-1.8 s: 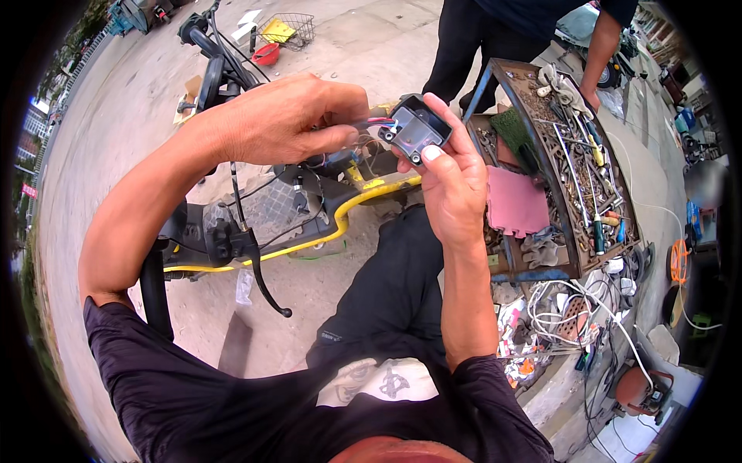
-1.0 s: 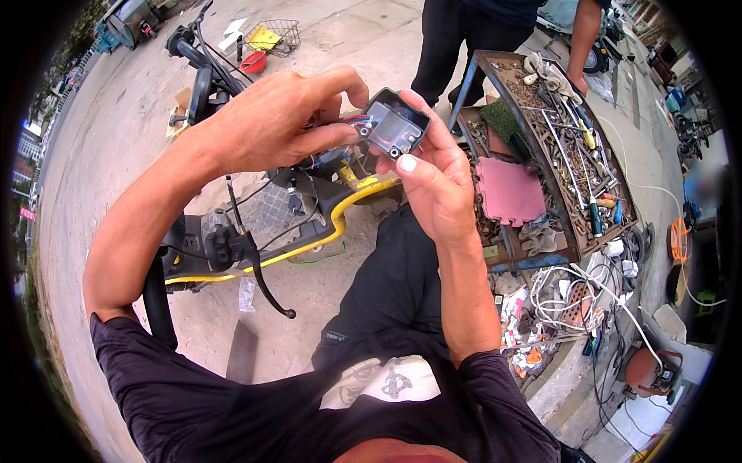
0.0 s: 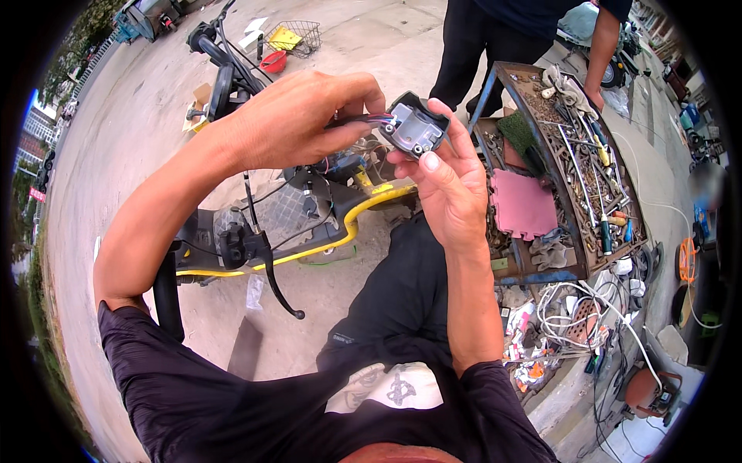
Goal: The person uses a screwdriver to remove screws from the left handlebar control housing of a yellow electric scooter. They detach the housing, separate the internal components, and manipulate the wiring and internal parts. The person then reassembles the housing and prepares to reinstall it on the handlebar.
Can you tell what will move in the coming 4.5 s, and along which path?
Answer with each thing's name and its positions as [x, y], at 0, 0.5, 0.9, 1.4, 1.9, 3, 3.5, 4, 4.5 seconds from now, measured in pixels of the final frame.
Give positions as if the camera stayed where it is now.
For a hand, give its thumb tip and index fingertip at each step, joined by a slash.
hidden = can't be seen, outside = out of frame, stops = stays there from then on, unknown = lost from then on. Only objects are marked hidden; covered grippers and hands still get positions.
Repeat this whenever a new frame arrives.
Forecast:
black handlebar switch housing with cable: [414, 126] [422, 131] [426, 131] [419, 131] [414, 136] [397, 144] [402, 148] [404, 149] [402, 140]
left hand: [355, 131]/[368, 110] [345, 134]/[355, 115] [343, 141]/[347, 124] [356, 142]/[362, 121] [354, 147]/[359, 126] [367, 150]/[340, 131] [368, 150]/[350, 134] [355, 140]/[359, 135] [357, 129]/[357, 122]
right hand: [426, 156]/[429, 102] [433, 159]/[435, 106] [443, 156]/[439, 108] [445, 147]/[431, 110] [435, 155]/[429, 111] [404, 169]/[415, 114] [409, 173]/[420, 119] [409, 173]/[420, 119] [419, 163]/[416, 119]

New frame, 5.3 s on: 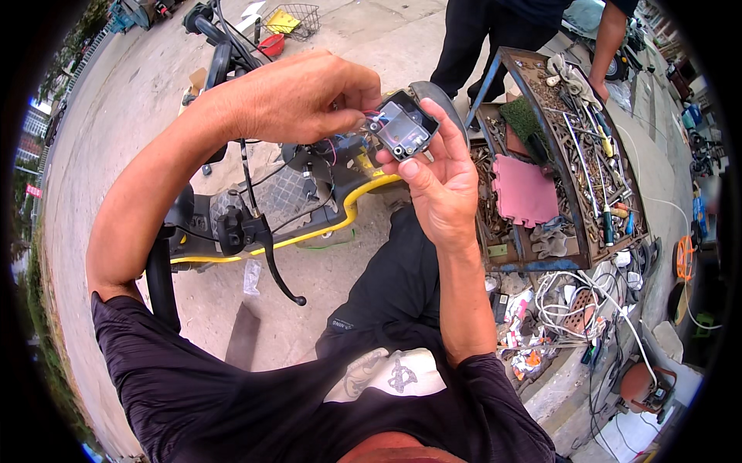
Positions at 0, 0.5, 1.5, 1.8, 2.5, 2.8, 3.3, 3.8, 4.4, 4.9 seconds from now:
black handlebar switch housing with cable: [403, 125] [401, 127] [392, 116] [384, 109] [382, 107] [383, 115] [388, 121] [386, 113] [392, 117] [404, 116]
left hand: [350, 118]/[357, 108] [346, 124]/[354, 111] [356, 141]/[404, 75] [364, 140]/[397, 76] [366, 124]/[387, 79] [372, 116]/[369, 92] [383, 116]/[355, 100] [376, 106]/[347, 98] [383, 115]/[354, 103] [346, 158]/[339, 143]
right hand: [400, 163]/[424, 101] [396, 166]/[422, 102] [369, 144]/[402, 85] [367, 142]/[404, 85] [379, 130]/[395, 80] [414, 116]/[390, 88] [431, 114]/[388, 92] [412, 123]/[408, 104] [426, 119]/[412, 109] [436, 119]/[421, 113]

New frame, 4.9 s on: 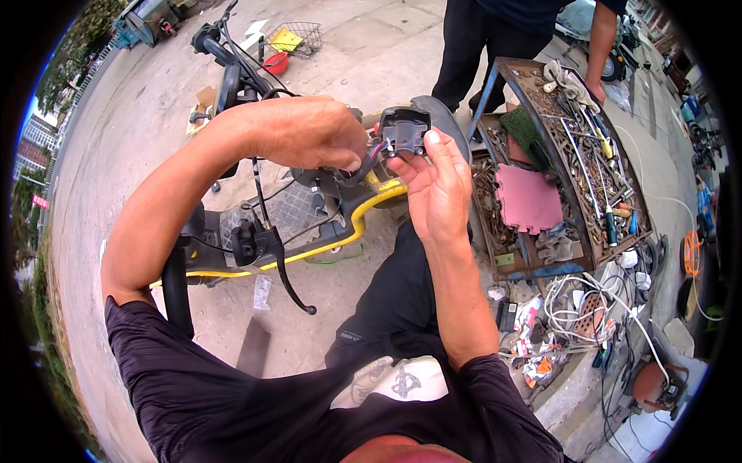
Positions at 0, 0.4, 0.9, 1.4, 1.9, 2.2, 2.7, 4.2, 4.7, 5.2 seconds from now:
black handlebar switch housing with cable: [405, 131] [403, 134] [418, 144] [458, 180] [456, 190] [449, 193] [414, 253] [353, 248] [349, 228] [346, 209]
bundle of coloured scooter wires: hidden hidden hidden [331, 158] [331, 158] [331, 158] [331, 158] [311, 141] [312, 138] [306, 136]
left hand: [352, 172]/[345, 159] [354, 179]/[343, 166] [348, 172]/[354, 172] [336, 126]/[343, 128] [305, 41]/[327, 34] [290, 287]/[305, 242] [338, 234]/[329, 213] [319, 183]/[329, 179] [346, 179]/[348, 175] [331, 183]/[324, 178]
right hand: [435, 132]/[421, 128] [436, 135]/[424, 132] [445, 150]/[439, 126] [468, 190]/[471, 161] [462, 203]/[463, 169] [458, 211]/[464, 165] [423, 273]/[421, 246] [346, 165]/[346, 153] [340, 156]/[341, 153] [341, 153]/[337, 152]

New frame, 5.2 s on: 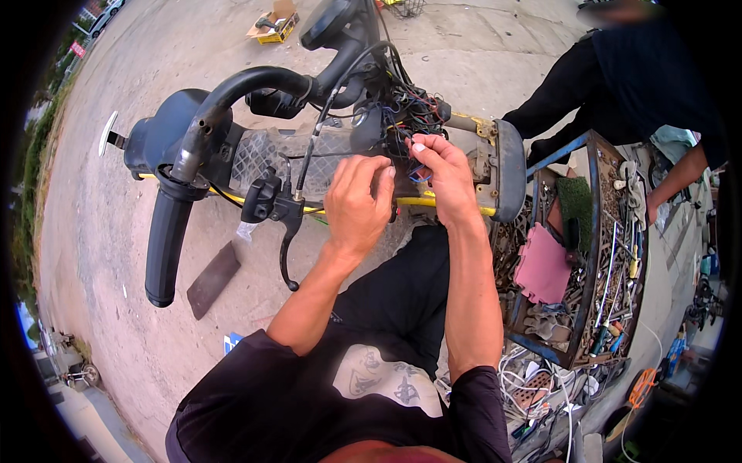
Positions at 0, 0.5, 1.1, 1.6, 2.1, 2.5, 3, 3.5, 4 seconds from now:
bundle of coloured scooter wires: [410, 123] [405, 118] [417, 116] [427, 115] [427, 112] [430, 109] [444, 111] [442, 114] [435, 115]
left hand: [389, 171]/[385, 162] [382, 133]/[379, 129] [358, 130]/[359, 132] [343, 121]/[347, 126] [346, 120]/[346, 120] [363, 121]/[359, 120] [361, 107]/[358, 111] [369, 116]/[362, 115] [358, 108]/[357, 109]
right hand: [415, 145]/[409, 139] [405, 152]/[403, 152] [386, 156]/[389, 145] [393, 139]/[395, 136] [395, 136]/[393, 141] [394, 134]/[390, 136] [384, 131]/[378, 122] [387, 135]/[382, 123] [384, 142]/[381, 125]

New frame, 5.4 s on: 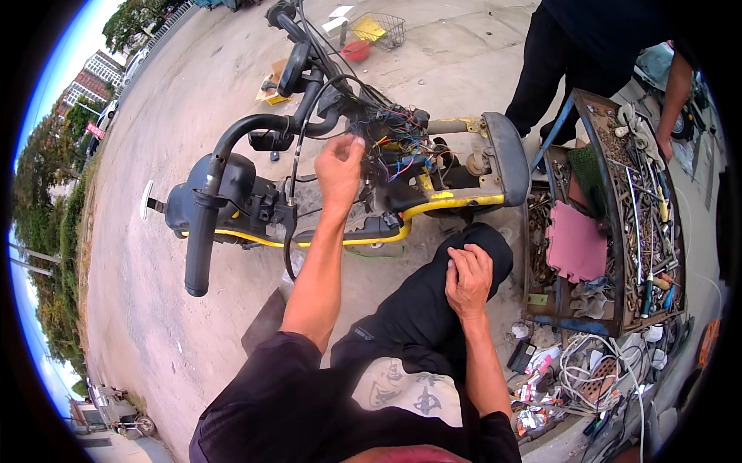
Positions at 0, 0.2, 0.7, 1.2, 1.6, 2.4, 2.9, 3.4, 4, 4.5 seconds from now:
bundle of coloured scooter wires: [392, 137] [392, 138] [385, 140] [392, 140] [401, 136] [410, 127] [410, 126] [409, 130] [399, 138] [399, 138]
left hand: [359, 139]/[356, 139] [355, 140]/[351, 139] [350, 142]/[346, 143] [359, 143]/[357, 145] [381, 147]/[370, 145] [400, 148]/[388, 141] [404, 146]/[393, 136] [398, 150]/[387, 139] [355, 145]/[357, 139] [348, 147]/[347, 141]
right hand: [455, 263]/[454, 251] [456, 267]/[453, 253] [465, 266]/[463, 253] [474, 264]/[470, 253] [469, 258]/[463, 249] [470, 257]/[463, 248] [469, 256]/[463, 248] [470, 257]/[462, 248] [470, 258]/[465, 249] [473, 260]/[468, 251]

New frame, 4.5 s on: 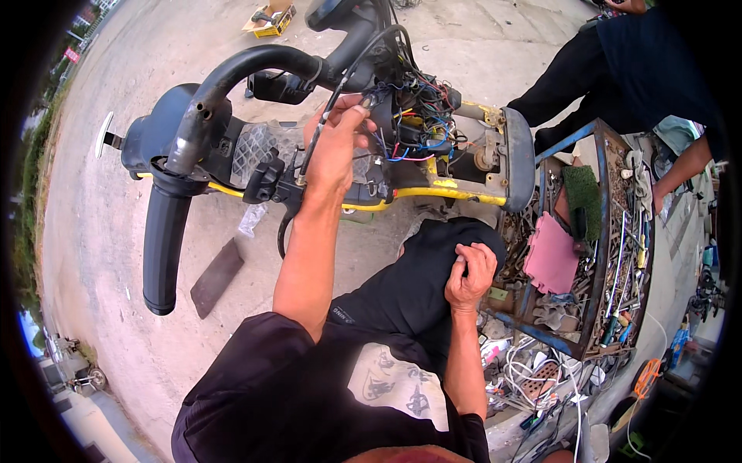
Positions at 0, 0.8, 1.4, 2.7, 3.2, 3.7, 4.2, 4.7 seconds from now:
black handlebar switch housing with cable: hidden hidden hidden [410, 229] [457, 254] [450, 261] [440, 258] [435, 258]
long screwdriver with dark green handle: [617, 299] [617, 299] [617, 299] [617, 299] [617, 299] [619, 293] [643, 326] [529, 359]
left hand: [361, 108]/[360, 100] [361, 114]/[362, 104] [363, 120]/[357, 104] [418, 226]/[418, 212] [446, 230]/[470, 227] [437, 255]/[461, 230] [441, 275]/[444, 231] [435, 274]/[435, 231]
right hand: [463, 258]/[461, 249] [463, 256]/[461, 247] [463, 254]/[461, 244] [463, 267]/[473, 254] [608, 318]/[622, 309] [611, 318]/[621, 311] [636, 349]/[640, 339] [588, 396]/[615, 379]

